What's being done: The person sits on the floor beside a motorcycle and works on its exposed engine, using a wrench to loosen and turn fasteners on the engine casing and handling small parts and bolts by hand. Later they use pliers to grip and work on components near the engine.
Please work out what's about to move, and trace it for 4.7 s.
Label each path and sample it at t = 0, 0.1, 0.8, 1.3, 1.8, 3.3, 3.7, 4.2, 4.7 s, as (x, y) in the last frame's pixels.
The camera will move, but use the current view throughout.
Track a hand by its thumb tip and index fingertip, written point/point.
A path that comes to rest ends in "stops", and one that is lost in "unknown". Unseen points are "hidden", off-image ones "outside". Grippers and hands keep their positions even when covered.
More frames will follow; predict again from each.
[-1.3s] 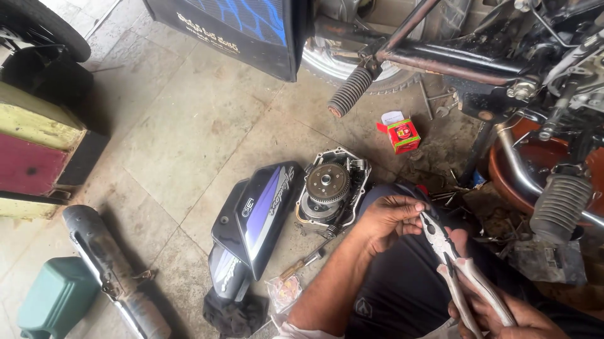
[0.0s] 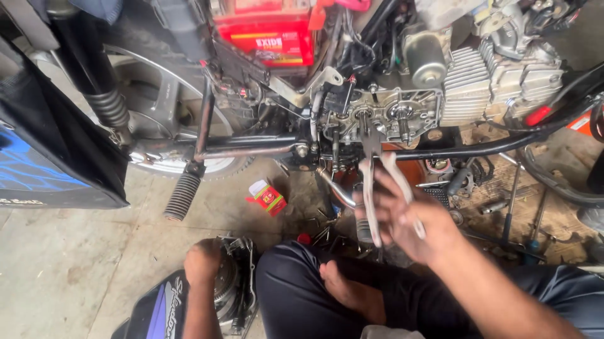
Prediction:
pliers with pale handles: (377, 167) (373, 155) (371, 150) (353, 280) (351, 287) (382, 134) (383, 132) (354, 266) (360, 280)
left hand: (219, 239)/(213, 245) (223, 241)/(218, 245) (241, 254)/(234, 253) (295, 235)/(303, 228) (215, 242)/(216, 241) (248, 247)/(243, 245) (255, 245)/(249, 243) (293, 232)/(304, 225) (250, 237)/(249, 234)
right hand: (404, 222)/(366, 172) (391, 198)/(362, 154) (382, 185)/(364, 148) (390, 321)/(356, 280) (393, 329)/(354, 287) (389, 167)/(378, 137) (381, 166)/(375, 141) (386, 310)/(361, 269) (392, 321)/(369, 288)

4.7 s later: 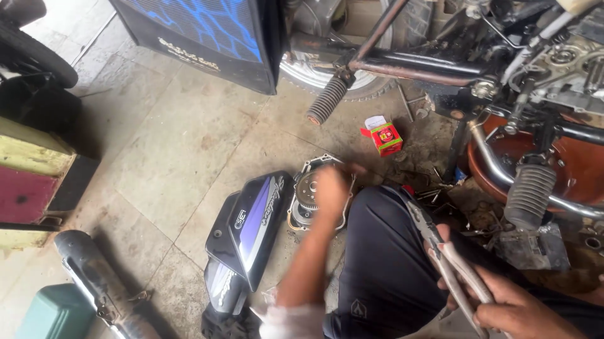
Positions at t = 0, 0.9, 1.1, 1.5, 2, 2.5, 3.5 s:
pliers with pale handles: (446, 260) (553, 134) (545, 105) (541, 114) (426, 251) (430, 259) hidden
left hand: (350, 173)/(350, 170) (318, 168)/(307, 171) (324, 177)/(315, 179) (330, 185)/(322, 184) (390, 190)/(400, 187) (349, 164)/(355, 171) (368, 163)/(361, 164)
right hand: (469, 312)/(451, 272) (559, 185)/(546, 126) (547, 152)/(540, 100) (526, 150)/(530, 110) (443, 305)/(428, 247) (459, 316)/(431, 251) unknown

